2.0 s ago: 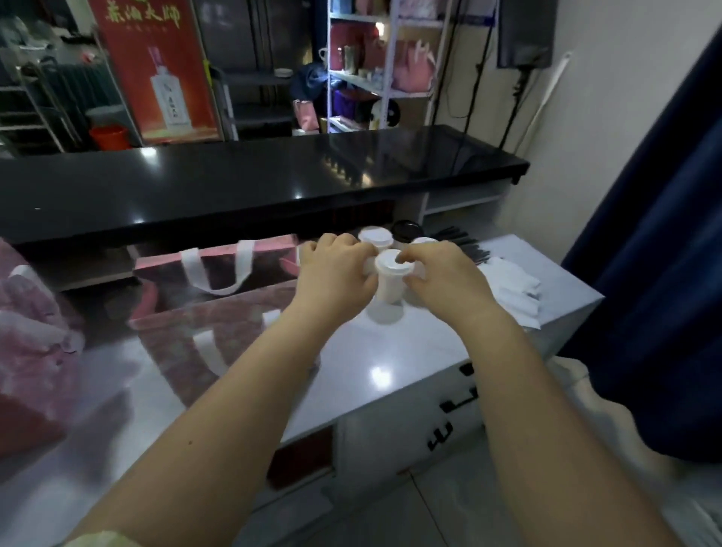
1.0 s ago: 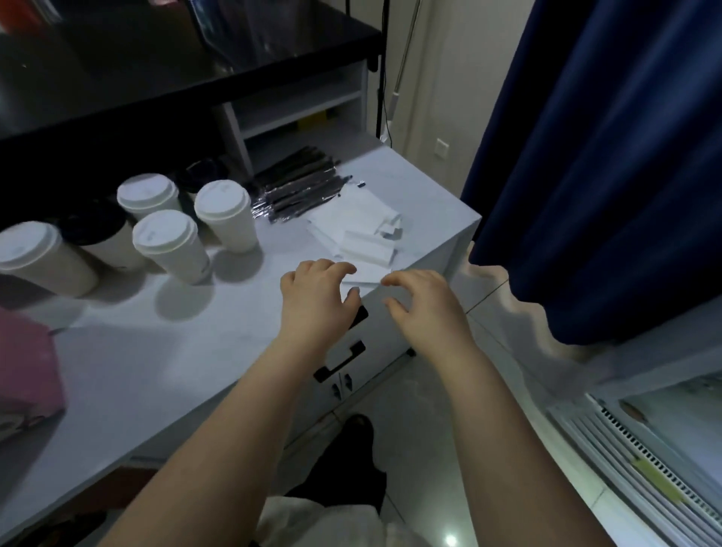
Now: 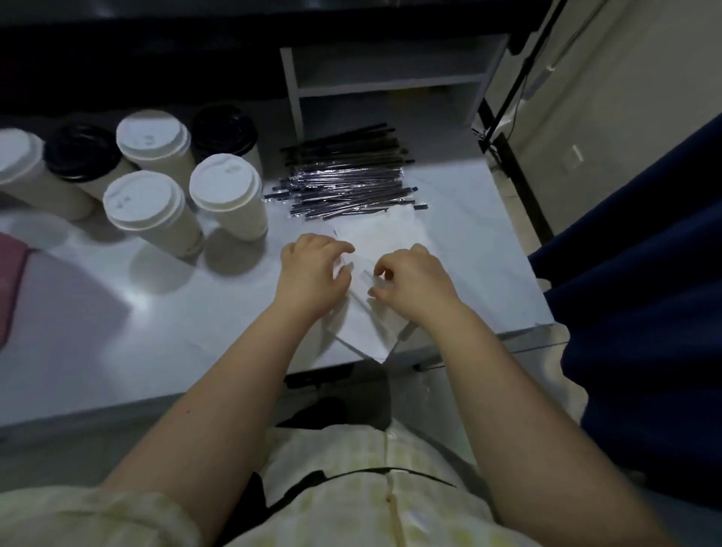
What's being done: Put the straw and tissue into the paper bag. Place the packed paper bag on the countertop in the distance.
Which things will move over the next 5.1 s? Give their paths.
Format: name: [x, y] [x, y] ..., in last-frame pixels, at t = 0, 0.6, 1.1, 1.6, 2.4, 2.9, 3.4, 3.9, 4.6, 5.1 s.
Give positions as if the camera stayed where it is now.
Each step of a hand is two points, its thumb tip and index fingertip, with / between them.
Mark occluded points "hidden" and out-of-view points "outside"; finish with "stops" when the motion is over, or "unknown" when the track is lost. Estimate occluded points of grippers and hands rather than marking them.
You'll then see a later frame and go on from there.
pink cat-print paper bag: [9, 282] [9, 282] [9, 282] [9, 282] [9, 282] outside [36, 263] [32, 254] [31, 249] [30, 255]
folded white tissue: [367, 321] [361, 331] [358, 308] [192, 415] outside outside outside hidden hidden hidden
left hand: [347, 265]/[350, 248] [339, 316]/[339, 297] [318, 336]/[313, 312] [170, 456]/[150, 432] outside outside outside outside outside outside
right hand: [368, 285]/[375, 273] [360, 337]/[377, 313] [376, 312]/[374, 308] [206, 404]/[201, 407] outside outside outside outside outside outside

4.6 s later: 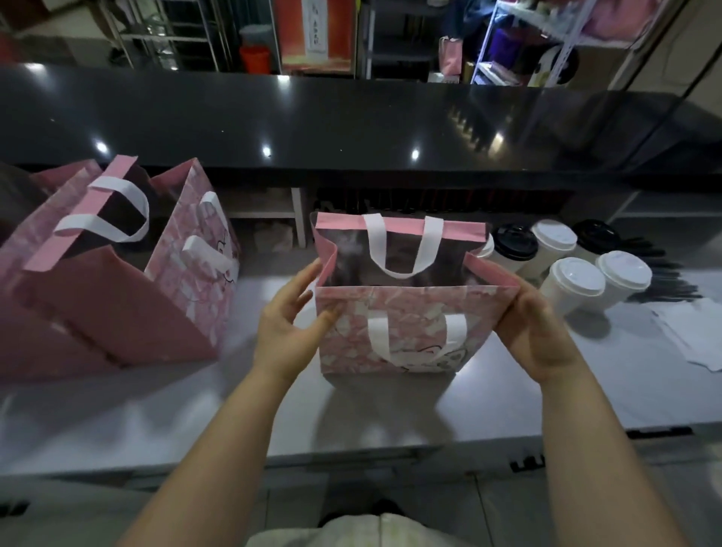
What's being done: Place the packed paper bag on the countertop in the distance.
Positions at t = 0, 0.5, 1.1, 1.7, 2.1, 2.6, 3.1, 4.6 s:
pink cat-print paper bag: [406, 302] [395, 307] [381, 310] [387, 311] [388, 311] [388, 311] [390, 311] [378, 314]
left hand: [342, 303]/[320, 259] [342, 296]/[345, 284] [324, 290]/[326, 288] [347, 277]/[308, 253] [344, 271]/[311, 232] [347, 271]/[318, 232] [350, 265]/[325, 234] [324, 274]/[331, 253]
right hand: [509, 283]/[476, 269] [468, 284]/[466, 280] [462, 274]/[469, 278] [452, 271]/[454, 228] [443, 250]/[439, 241] [424, 262]/[414, 223] [445, 224]/[443, 221] [449, 259]/[471, 247]

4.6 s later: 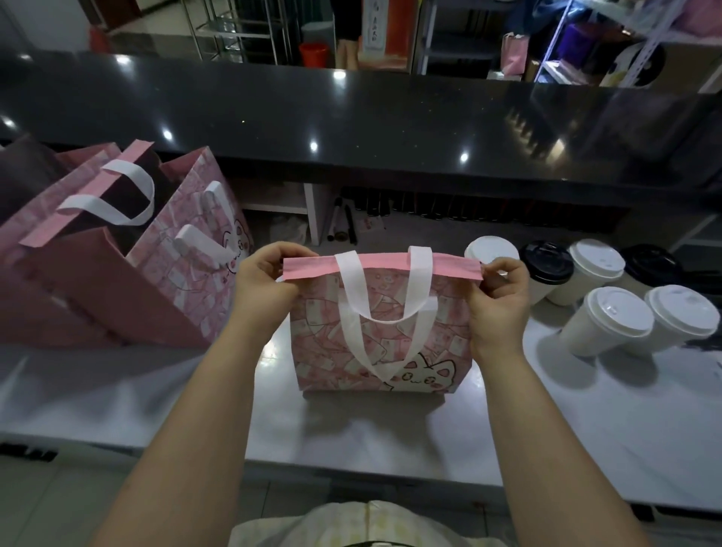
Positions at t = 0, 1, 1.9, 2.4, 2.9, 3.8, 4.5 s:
pink cat-print paper bag: [381, 324] [387, 325] [385, 309] [381, 308] [379, 312] [383, 302] [376, 304]
left hand: [312, 276]/[317, 255] [323, 282]/[306, 280] [317, 241]/[325, 216] [365, 247]/[372, 253] [334, 249]/[338, 250] [314, 319]/[305, 300] [304, 340]/[301, 323]
right hand: [456, 275]/[480, 264] [455, 283]/[460, 268] [454, 244]/[442, 229] [410, 260]/[401, 263] [418, 254]/[409, 253] [450, 319]/[466, 289] [438, 329]/[439, 319]

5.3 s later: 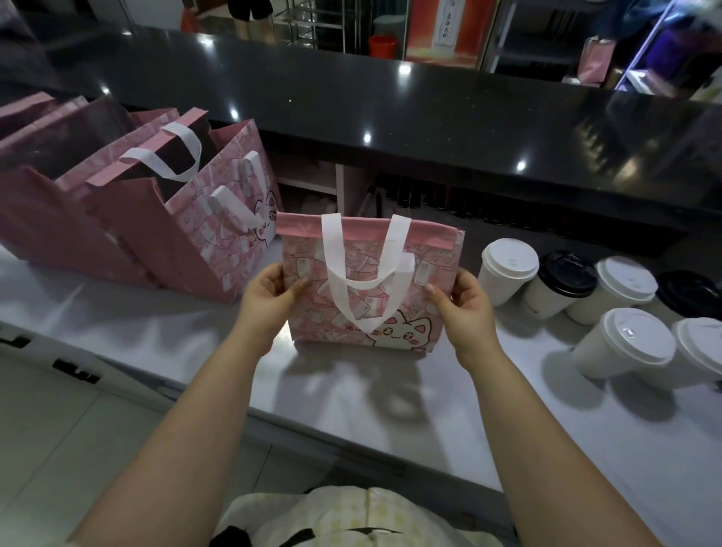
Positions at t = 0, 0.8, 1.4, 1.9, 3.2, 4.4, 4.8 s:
pink cat-print paper bag: [368, 282] [356, 274] [353, 272] [327, 243] hidden hidden hidden
left hand: [308, 278]/[306, 264] [307, 303]/[294, 273] [287, 318]/[279, 310] [244, 304]/[240, 298] unknown
right hand: [426, 287]/[434, 271] [408, 318]/[419, 291] [417, 317]/[415, 308] [411, 273]/[412, 259] unknown

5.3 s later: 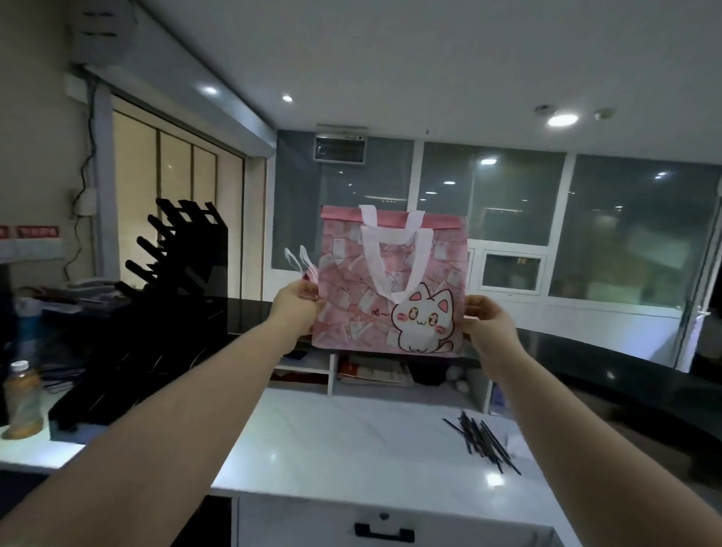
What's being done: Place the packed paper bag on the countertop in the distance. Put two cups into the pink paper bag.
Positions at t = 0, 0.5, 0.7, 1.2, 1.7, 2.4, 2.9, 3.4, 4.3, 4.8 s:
pink cat-print paper bag: [390, 282] [365, 285] [365, 274] [357, 296] [357, 300] [358, 301] [351, 299] [345, 297] [352, 328] hidden
left hand: [324, 303]/[323, 296] [325, 303]/[326, 296] [331, 289]/[332, 284] [352, 322]/[353, 318] [338, 312]/[328, 304] [341, 323]/[339, 316] [330, 329]/[330, 323] [330, 327]/[327, 323] [429, 456]/[435, 446] outside
right hand: [456, 318]/[455, 308] [410, 310]/[408, 301] [408, 293]/[408, 288] [355, 324]/[362, 310] [353, 313]/[368, 306] [358, 323]/[370, 314] [357, 331]/[361, 324] [354, 330]/[356, 324] [441, 475]/[446, 462] outside

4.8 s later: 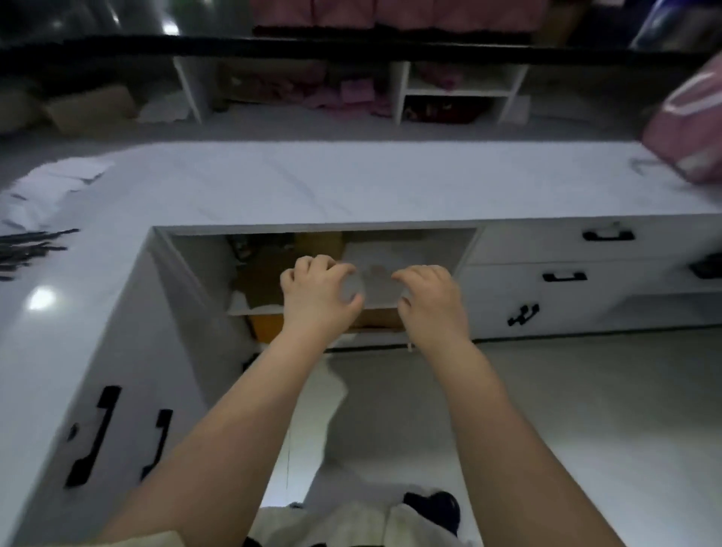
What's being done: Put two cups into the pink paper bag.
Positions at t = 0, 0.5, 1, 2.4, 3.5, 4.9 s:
left hand: [362, 290]/[354, 265] [694, 287]/[685, 262] outside outside outside outside
right hand: [409, 297]/[396, 276] outside outside outside outside outside

